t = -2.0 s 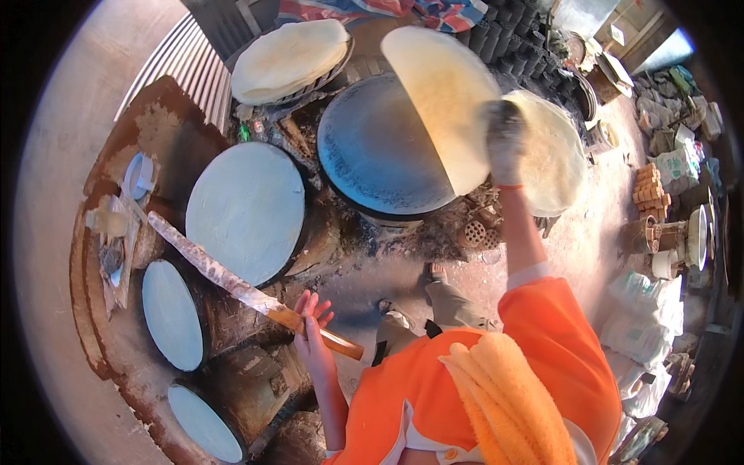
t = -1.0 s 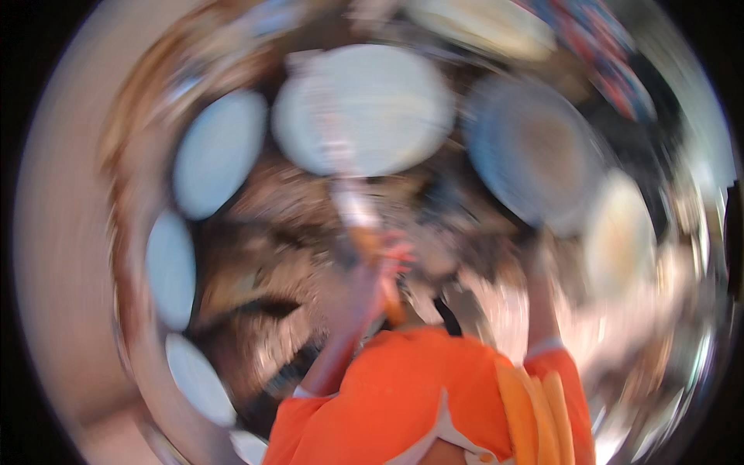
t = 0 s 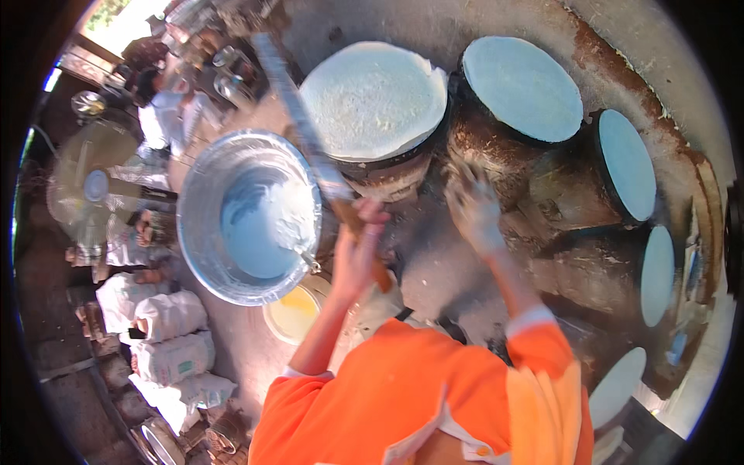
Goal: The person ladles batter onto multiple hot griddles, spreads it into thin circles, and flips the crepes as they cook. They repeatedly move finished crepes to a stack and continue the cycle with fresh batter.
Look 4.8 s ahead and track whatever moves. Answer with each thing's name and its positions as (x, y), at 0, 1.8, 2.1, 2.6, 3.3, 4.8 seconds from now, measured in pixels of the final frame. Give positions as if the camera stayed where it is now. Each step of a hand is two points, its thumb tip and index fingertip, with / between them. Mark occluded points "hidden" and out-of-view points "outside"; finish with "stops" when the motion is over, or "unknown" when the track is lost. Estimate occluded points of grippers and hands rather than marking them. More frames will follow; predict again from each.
long wooden-handled spreading blade: (320, 163) (566, 422) (559, 441) (554, 428) (607, 275) (565, 149)
large thin round crepe: (372, 101) outside outside outside stops
left hand: (374, 225)/(378, 202) (521, 436)/(525, 427) (517, 452)/(521, 441) (519, 439)/(520, 430) (571, 305)/(577, 302) (570, 195)/(562, 186)
right hand: (457, 190)/(458, 167) outside outside outside (545, 369)/(558, 363) (694, 252)/(692, 250)

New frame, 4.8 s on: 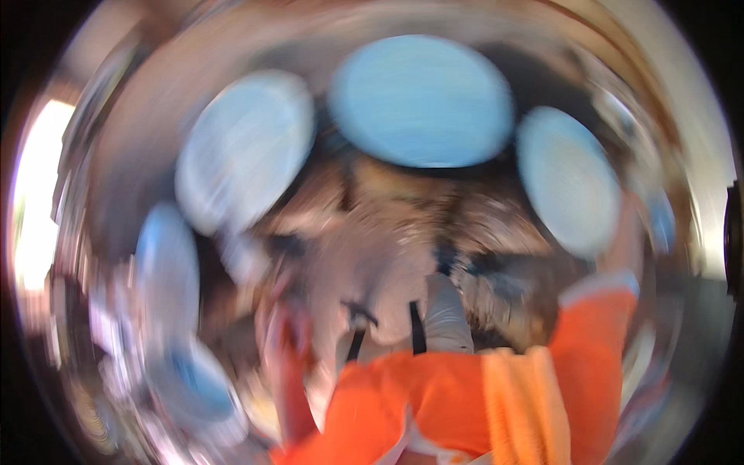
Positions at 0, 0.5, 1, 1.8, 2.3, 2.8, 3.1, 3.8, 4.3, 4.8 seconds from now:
long wooden-handled spreading blade: (246, 258) (140, 366) (175, 413) (150, 318) (431, 350) (552, 342) (542, 331) (347, 314) (234, 301) (263, 172)
metal batter ladle: hidden hidden hidden hidden hidden hidden hidden hidden (217, 423) (239, 391)
dark wiping rag: hidden (277, 320) (192, 251) (385, 340) (575, 429) (553, 451) (539, 425) (626, 164) (624, 135) (624, 135)
left hand: (278, 312)/(282, 288) (184, 404)/(179, 384) (199, 429)/(195, 416) (176, 359)/(178, 340) (407, 393)/(416, 367) (520, 389)/(523, 373) (510, 374)/(518, 360) (380, 367)/(381, 341) (261, 371)/(237, 352) (242, 400)/(251, 392)
right hand: (609, 114)/(603, 110) (283, 285)/(275, 284) (194, 252)/(192, 237) (384, 326)/(383, 320) (557, 412)/(565, 408) (557, 441)/(561, 442) (532, 422)/(538, 413) (621, 156)/(622, 148) (282, 346)/(277, 330) (277, 193)/(274, 192)

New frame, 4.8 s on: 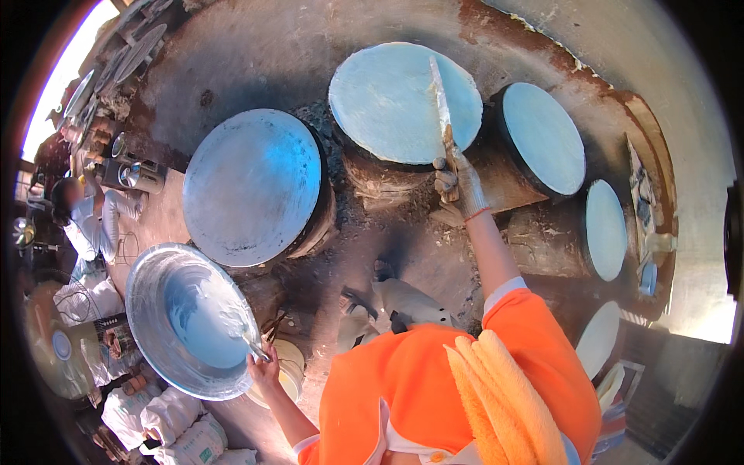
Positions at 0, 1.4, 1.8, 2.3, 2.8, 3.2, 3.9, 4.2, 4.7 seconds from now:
long wooden-handled spreading blade: (445, 126) (226, 290) (238, 317) (84, 348) (283, 174) (440, 109) (444, 95) (434, 98) (425, 129)
metal batter ladle: (250, 341) (237, 336) (214, 357) hidden (109, 330) (176, 222) (218, 182) (221, 191) (222, 164)
left hand: (249, 353)/(261, 345) (255, 341)/(259, 345) (229, 361)/(232, 360) unknown
right hand: (453, 148)/(441, 146) (251, 304)/(245, 287) (287, 313)/(255, 309) (140, 365)/(113, 341) (327, 221)/(329, 236) (447, 131)/(439, 137) (450, 123)/(457, 105) (438, 133)/(436, 110) (428, 173)/(429, 147)

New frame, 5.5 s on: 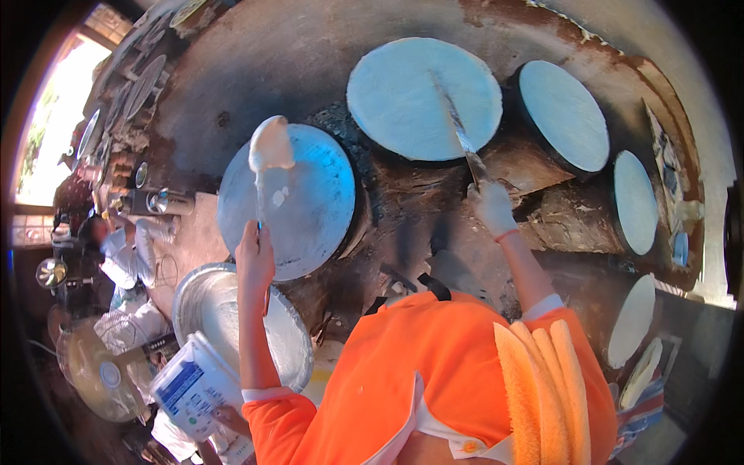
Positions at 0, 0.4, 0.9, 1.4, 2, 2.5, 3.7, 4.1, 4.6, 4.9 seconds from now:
long wooden-handled spreading blade: (463, 139) (378, 160) (352, 198) (340, 183) (335, 191) (368, 177) (297, 155) (283, 205) (280, 228) (267, 228)
metal batter ladle: (260, 200) (241, 200) (278, 189) (221, 193) (238, 236) (251, 200) (237, 307) (233, 266) (250, 288) (274, 310)
left hand: (265, 226)/(265, 232) (246, 234)/(238, 230) (279, 217)/(274, 207) (227, 215)/(223, 215) (254, 261)/(253, 254) (255, 228)/(244, 207) (251, 318)/(251, 307) (244, 275)/(248, 270) (272, 315)/(256, 306) (304, 335)/(282, 328)
right hand: (473, 189)/(475, 169) (416, 203)/(408, 203) (384, 238)/(382, 234) (366, 228)/(365, 210) (337, 240)/(344, 220) (382, 227)/(383, 204) (325, 182)/(321, 169) (328, 205)/(316, 192) (328, 232)/(315, 224) (311, 229)/(299, 218)

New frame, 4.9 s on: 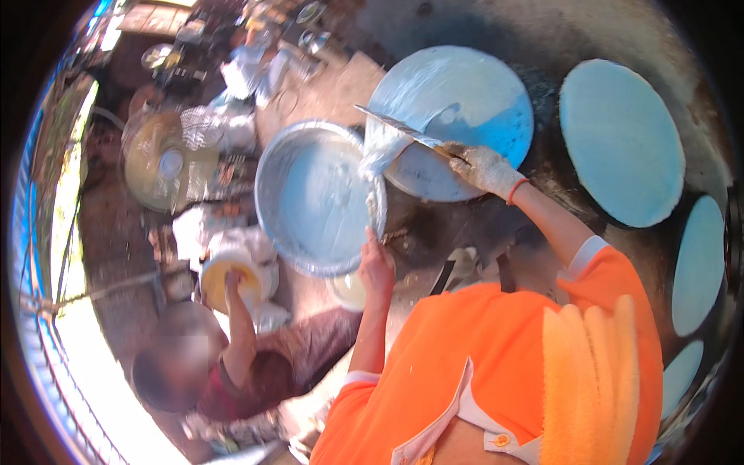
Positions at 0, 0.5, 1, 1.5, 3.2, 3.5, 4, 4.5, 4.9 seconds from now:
long wooden-handled spreading blade: (418, 137) (407, 188) (407, 185) (476, 197) (513, 116) (511, 160) (454, 149) (457, 159) (499, 163)
metal batter ladle: (372, 209) (342, 195) (308, 256) (333, 273) (406, 201) (393, 183) (351, 193) (398, 110) (386, 177)
left hand: (382, 247)/(368, 229) (355, 251)/(358, 231) (336, 292)/(328, 275) (350, 306)/(347, 288) (409, 236)/(413, 219) (392, 215)/(400, 201) (353, 210)/(362, 199) (400, 119)/(405, 121) (388, 195)/(388, 193)
right hand: (459, 168)/(453, 149) (448, 235)/(449, 246) (405, 220)/(403, 228) (471, 234)/(466, 246) (538, 169)/(540, 159) (520, 202)/(521, 193) (465, 200)/(478, 179) (487, 203)/(487, 189) (478, 203)/(481, 213)

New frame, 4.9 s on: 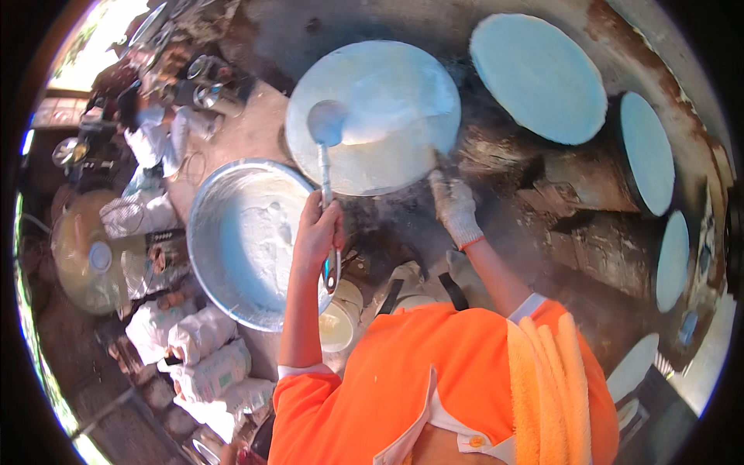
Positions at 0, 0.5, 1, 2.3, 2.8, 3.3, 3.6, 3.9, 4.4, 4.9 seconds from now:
long wooden-handled spreading blade: (428, 137) (452, 117) (410, 183) (574, 196) (561, 394) (520, 452) (529, 453) (538, 454) (552, 451) (548, 451)
metal batter ladle: (325, 186) (312, 187) (324, 175) (503, 202) (573, 359) (548, 457) (551, 451) (570, 451) (610, 432) (611, 428)
left hand: (333, 204)/(333, 203) (303, 221)/(324, 208) (311, 195)/(336, 187) (494, 209)/(503, 216) (566, 359)/(561, 363) (546, 451)/(549, 450) (558, 438)/(559, 441) (572, 440)/(574, 443) (608, 428)/(606, 428) (611, 424)/(607, 426)
right hand: (423, 183)/(429, 193) (463, 178)/(457, 196) (458, 227)/(453, 204) (558, 261)/(561, 251) (532, 397)/(533, 392) (512, 443)/(512, 435) (522, 444)/(519, 443) (534, 442)/(531, 446) (545, 439)/(542, 442) (538, 442)/(535, 443)

